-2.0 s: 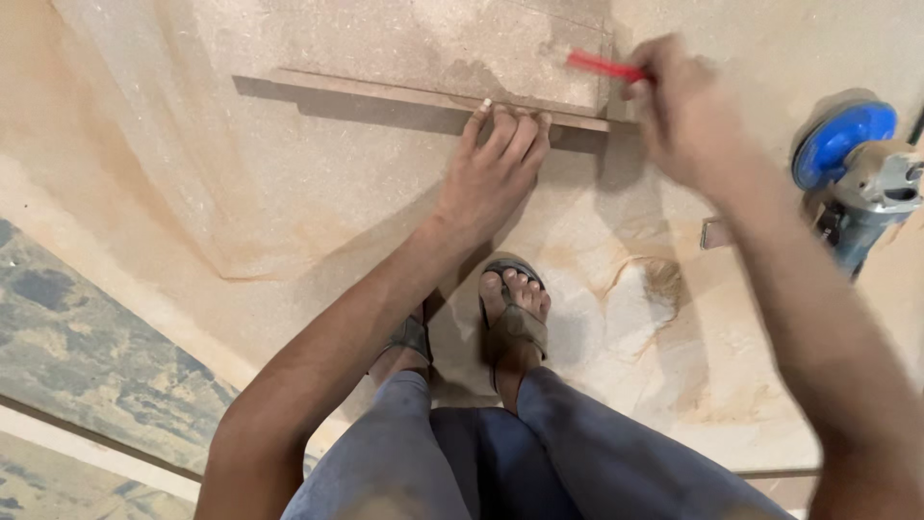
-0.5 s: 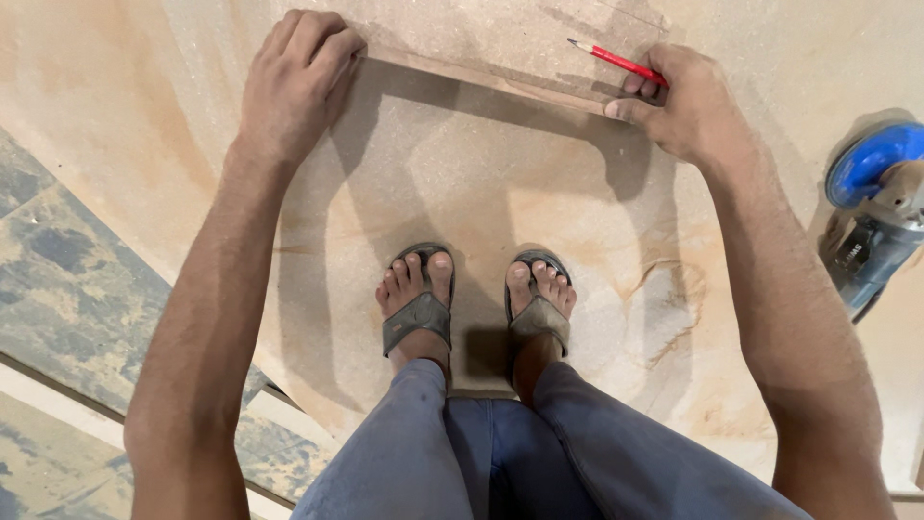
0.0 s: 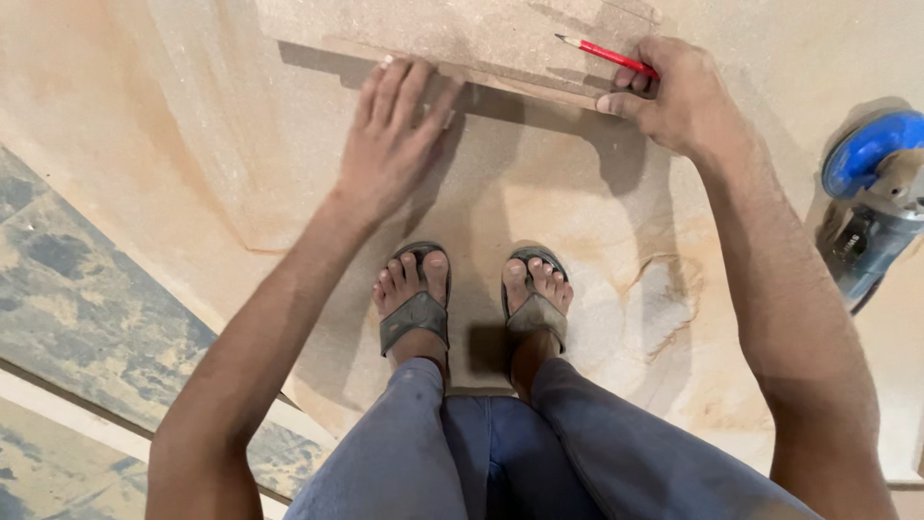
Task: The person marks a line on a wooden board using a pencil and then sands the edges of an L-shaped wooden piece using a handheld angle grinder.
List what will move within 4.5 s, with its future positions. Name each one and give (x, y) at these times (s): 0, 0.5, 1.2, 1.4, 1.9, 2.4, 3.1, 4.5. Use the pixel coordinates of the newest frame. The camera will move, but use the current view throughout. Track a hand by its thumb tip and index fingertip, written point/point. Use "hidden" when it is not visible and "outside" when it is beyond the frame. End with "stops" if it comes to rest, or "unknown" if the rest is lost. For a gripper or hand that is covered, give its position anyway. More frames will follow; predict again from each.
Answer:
red pencil: (614, 56) (607, 61) (440, 58) (383, 39) (614, 102) (523, 36) (494, 38) (446, 56)
thin wooden strip: (484, 79) (480, 80) (476, 90) (434, 85) (513, 99) (504, 99) (482, 98) (471, 82)
left hand: (454, 124)/(452, 76) (460, 133)/(464, 78) (465, 166)/(482, 107) (469, 165)/(487, 105) (475, 155)/(488, 94) (473, 161)/(487, 96) (418, 223)/(402, 158) (443, 147)/(446, 75)
right hand: (604, 106)/(631, 85) (606, 107)/(632, 82) (488, 70)/(459, 49) (443, 57)/(433, 44) (674, 105)/(661, 102) (525, 98)/(559, 60) (493, 102)/(529, 50) (483, 71)/(464, 52)

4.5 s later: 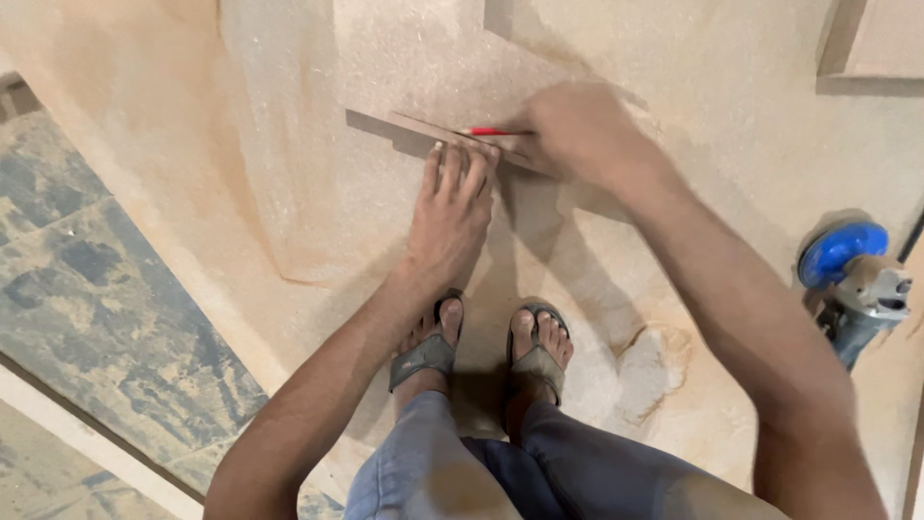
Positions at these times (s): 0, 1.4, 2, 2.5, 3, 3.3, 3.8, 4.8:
red pencil: (489, 131) (431, 96) (623, 114) (654, 161) (617, 132) (596, 107) (561, 135) (557, 136)
thin wooden strip: (505, 153) (446, 119) (530, 152) (610, 97) (553, 109) (551, 82) (544, 100) (544, 102)
L-shaped wooden board: (433, 72) (433, 72) (433, 72) (465, 56) (521, 44) stops
left hand: (475, 205)/(486, 145) (480, 206)/(488, 146) (470, 202)/(491, 138) (370, 127)/(350, 79) (417, 142)/(393, 116) (451, 112)/(442, 83) (451, 112)/(445, 97) (451, 115)/(446, 98)
right hand: (521, 147)/(505, 129) (467, 109)/(444, 91) (632, 155)/(655, 119) (659, 149)/(659, 133) (635, 125)/(617, 107) (605, 104)/(595, 80) (558, 115)/(561, 106) (553, 117)/(561, 106)

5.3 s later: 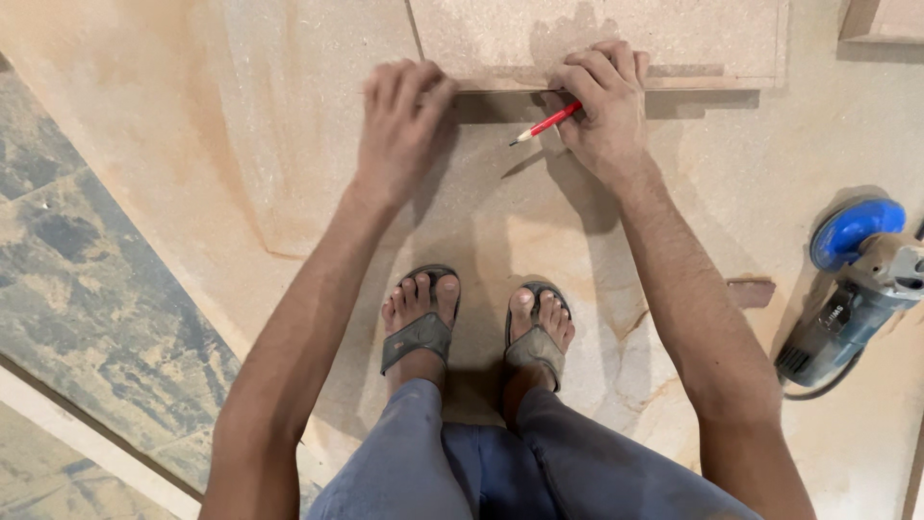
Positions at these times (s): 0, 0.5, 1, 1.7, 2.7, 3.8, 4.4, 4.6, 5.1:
red pencil: (553, 120) (556, 122) (565, 70) (455, 78) (525, 69) (625, 45) (721, 118) (669, 163) outside
thin wooden strip: (543, 84) (546, 87) (526, 102) (490, 96) (524, 88) (538, 90) (747, 26) (703, 48) outside
L-shaped wooden board: (520, 29) (520, 29) (520, 29) (520, 29) (520, 29) (520, 29) (503, 38) (508, 62) (465, 93)
left hand: (455, 107)/(452, 74) (459, 173)/(488, 86) (478, 155)/(479, 100) (481, 158)/(479, 111) (480, 147)/(480, 89) (477, 150)/(488, 82) outside outside (532, 57)/(502, 2)
right hand: (554, 101)/(559, 91) (555, 103)/(561, 89) (631, 73)/(584, 46) (487, 86)/(496, 72) (556, 75)/(578, 60) (676, 36)/(666, 34) (711, 102)/(722, 105) (646, 144)/(643, 142) outside

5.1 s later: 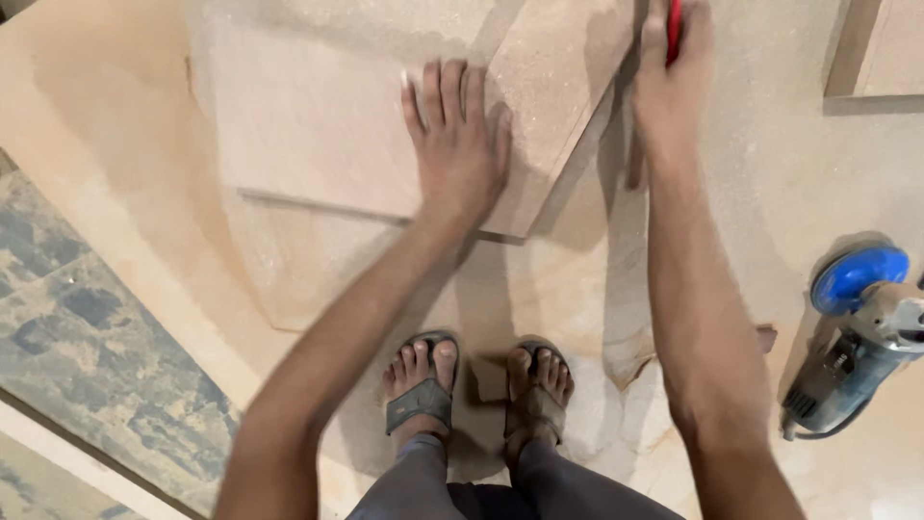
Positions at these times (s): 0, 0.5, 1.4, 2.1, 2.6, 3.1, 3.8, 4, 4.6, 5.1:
red pencil: (674, 29) (752, 99) (522, 184) (448, 198) (459, 199) stops
thin wooden strip: (648, 43) (723, 41) (484, 151) (468, 160) (460, 163) stops
L-shaped wooden board: (455, 144) (499, 146) (491, 85) stops
left hand: (509, 111)/(476, 67) (550, 106)/(508, 61) (350, 179)/(323, 142) (342, 168)/(332, 149) (342, 170)/(332, 151) (343, 169)/(331, 152) (340, 171)/(330, 154) (339, 172)/(329, 157) (354, 172)/(340, 159) (417, 204)/(418, 161)
right hand: (666, 12)/outside (724, 99)/(731, 103) (526, 173)/(516, 153) (448, 173)/(436, 163) (453, 172)/(451, 157) stops

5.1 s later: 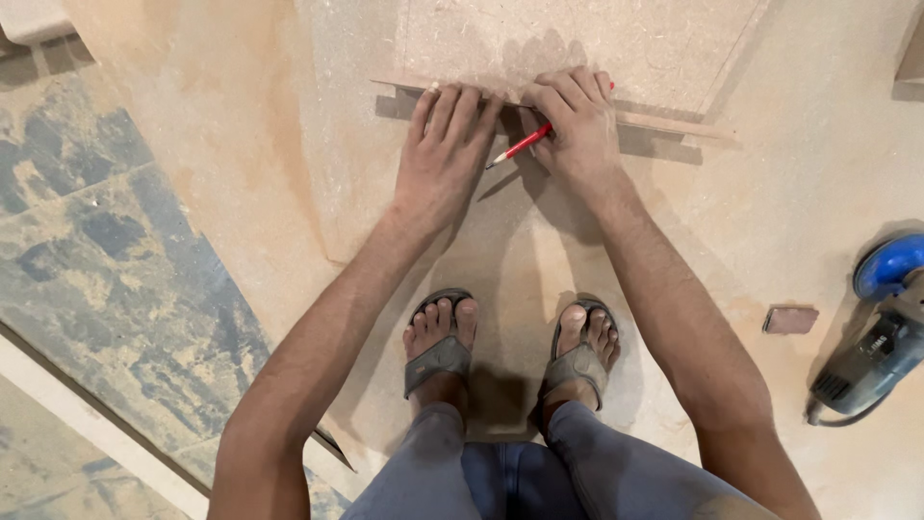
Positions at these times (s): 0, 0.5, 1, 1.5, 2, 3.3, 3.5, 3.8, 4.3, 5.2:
red pencil: (525, 142) (533, 50) (438, 54) (453, 58) (472, 57) (436, 46) (544, 62) (606, 42) (604, 160) (595, 160)
thin wooden strip: (531, 100) (524, 88) (501, 93) (503, 89) (512, 86) (478, 78) (525, 86) (538, 102) (532, 110) (523, 107)
left hand: (478, 144)/(492, 93) (457, 154)/(476, 83) (463, 145)/(476, 85) (458, 145)/(472, 85) (459, 145)/(475, 85) (459, 148)/(472, 88) (458, 138)/(470, 77) (464, 126)/(473, 90) (463, 128)/(466, 100) (550, 159)/(565, 115)
right hand: (522, 110)/(527, 98) (596, 78)/(558, 38) (469, 69)/(462, 38) (494, 68)/(493, 42) (504, 77)/(501, 38) (470, 66)/(463, 38) (581, 45)/(590, 45) (635, 90)/(647, 42) (607, 146)/(617, 128) (605, 141)/(610, 124)

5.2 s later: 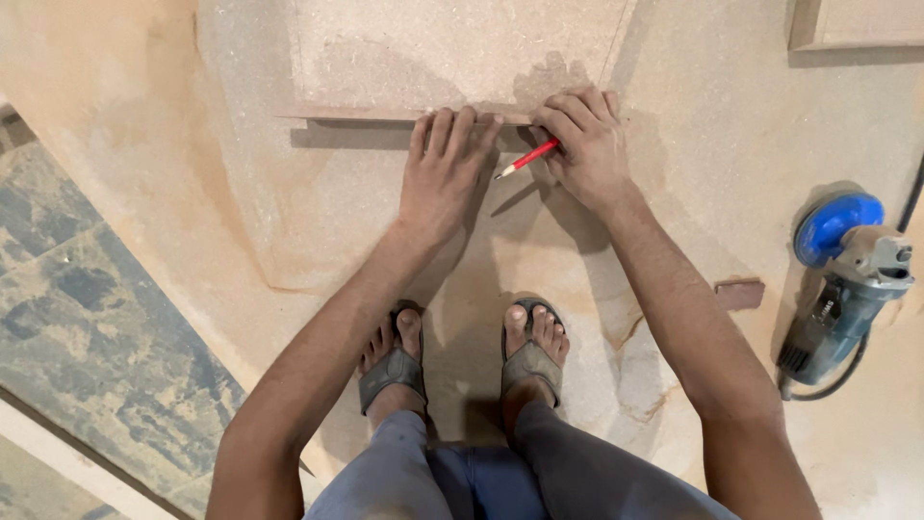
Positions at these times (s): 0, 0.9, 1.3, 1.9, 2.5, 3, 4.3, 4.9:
red pencil: (533, 155) (534, 66) (491, 82) (551, 82) (412, 85) (468, 86) (581, 157) (563, 162)
thin wooden strip: (455, 114) (455, 108) (452, 109) (456, 107) (439, 111) (455, 108) (440, 114) (433, 117)
left hand: (491, 160)/(494, 115) (473, 182)/(491, 108) (479, 170)/(486, 110) (466, 195)/(492, 115) (484, 181)/(493, 119) (485, 174)/(498, 106) (477, 169)/(487, 114) (496, 170)/(514, 120)
right hand: (540, 135)/(539, 118) (589, 74)/(557, 46) (525, 91)/(514, 66) (579, 85)/(592, 73) (448, 72)/(460, 70) (510, 94)/(507, 74) (594, 143)/(589, 127) (589, 143)/(588, 135)

